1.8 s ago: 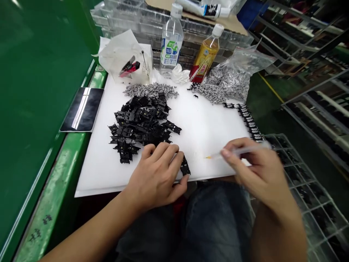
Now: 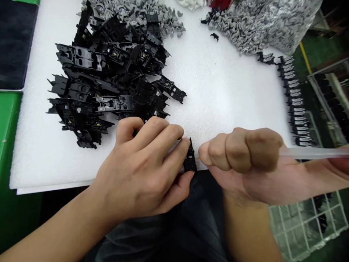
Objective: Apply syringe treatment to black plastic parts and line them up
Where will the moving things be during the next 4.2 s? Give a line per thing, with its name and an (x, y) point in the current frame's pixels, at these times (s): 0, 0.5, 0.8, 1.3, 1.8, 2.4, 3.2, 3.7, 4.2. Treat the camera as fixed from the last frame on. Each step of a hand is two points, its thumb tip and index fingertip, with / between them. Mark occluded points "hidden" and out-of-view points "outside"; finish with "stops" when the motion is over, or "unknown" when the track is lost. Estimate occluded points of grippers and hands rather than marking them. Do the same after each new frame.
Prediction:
clear syringe with orange tip: (281, 153) (283, 153) (283, 153) (286, 156) (288, 160) (287, 165) (286, 150) (282, 152) (278, 154)

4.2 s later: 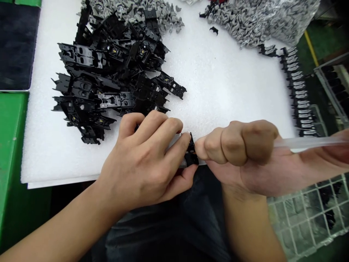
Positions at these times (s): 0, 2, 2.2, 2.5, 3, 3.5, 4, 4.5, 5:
black plastic part: (191, 151) (191, 151) (192, 150) (191, 151) (187, 153) (184, 154) (184, 154) (186, 158) (187, 155)
clear syringe with orange tip: (277, 143) hidden (278, 151) (276, 153) outside (283, 5) (274, 12) (265, 19) (265, 19)
small gray plastic piece: hidden hidden hidden hidden hidden hidden (161, 21) (198, 111) (200, 108)
left hand: (195, 166)/(183, 147) (194, 166)/(183, 143) (195, 165)/(183, 143) (194, 166)/(184, 143) (187, 164)/(184, 142) stops

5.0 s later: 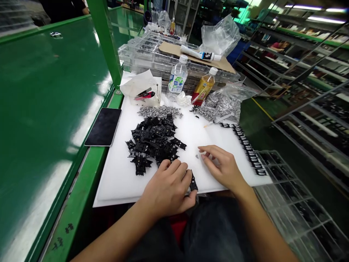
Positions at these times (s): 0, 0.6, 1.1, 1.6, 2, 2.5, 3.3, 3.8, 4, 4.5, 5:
small gray plastic piece: (197, 156) (194, 155) (196, 158) (195, 180) (194, 180) hidden hidden hidden hidden hidden hidden
small gray plastic piece: hidden hidden hidden hidden hidden hidden hidden (207, 151) (209, 162) (214, 167) (211, 166)
left hand: (194, 189)/(189, 177) (195, 189)/(189, 177) (195, 189)/(189, 177) (196, 189)/(190, 177) (196, 189)/(190, 177) (195, 188)/(191, 174) stops
right hand: (204, 156)/(197, 152) (197, 156)/(192, 155) (199, 159)/(199, 162) (199, 180)/(200, 185) (199, 180)/(202, 186) (213, 169)/(216, 172) (216, 123)/(211, 122) (215, 150)/(211, 147) (215, 155)/(209, 153) (218, 171)/(213, 168) (216, 169)/(213, 168)

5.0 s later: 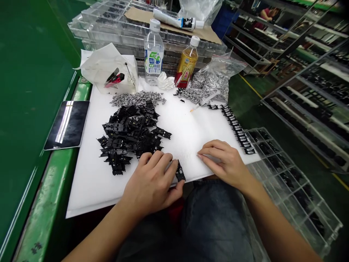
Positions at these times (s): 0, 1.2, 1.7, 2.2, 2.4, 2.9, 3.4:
small gray plastic piece: (197, 154) (177, 172) (178, 171) hidden hidden hidden hidden
left hand: (181, 179)/(177, 164) (181, 179)/(177, 166) (182, 180)/(177, 167) (180, 179)/(180, 163) (172, 176)/(180, 162) (174, 175)/(177, 171) (174, 174)/(177, 170)
right hand: (203, 157)/(200, 156) (182, 171)/(178, 174) (182, 171)/(179, 175) (187, 168)/(185, 165) (190, 168)/(182, 154) (189, 170)/(177, 164) (188, 168)/(183, 157)

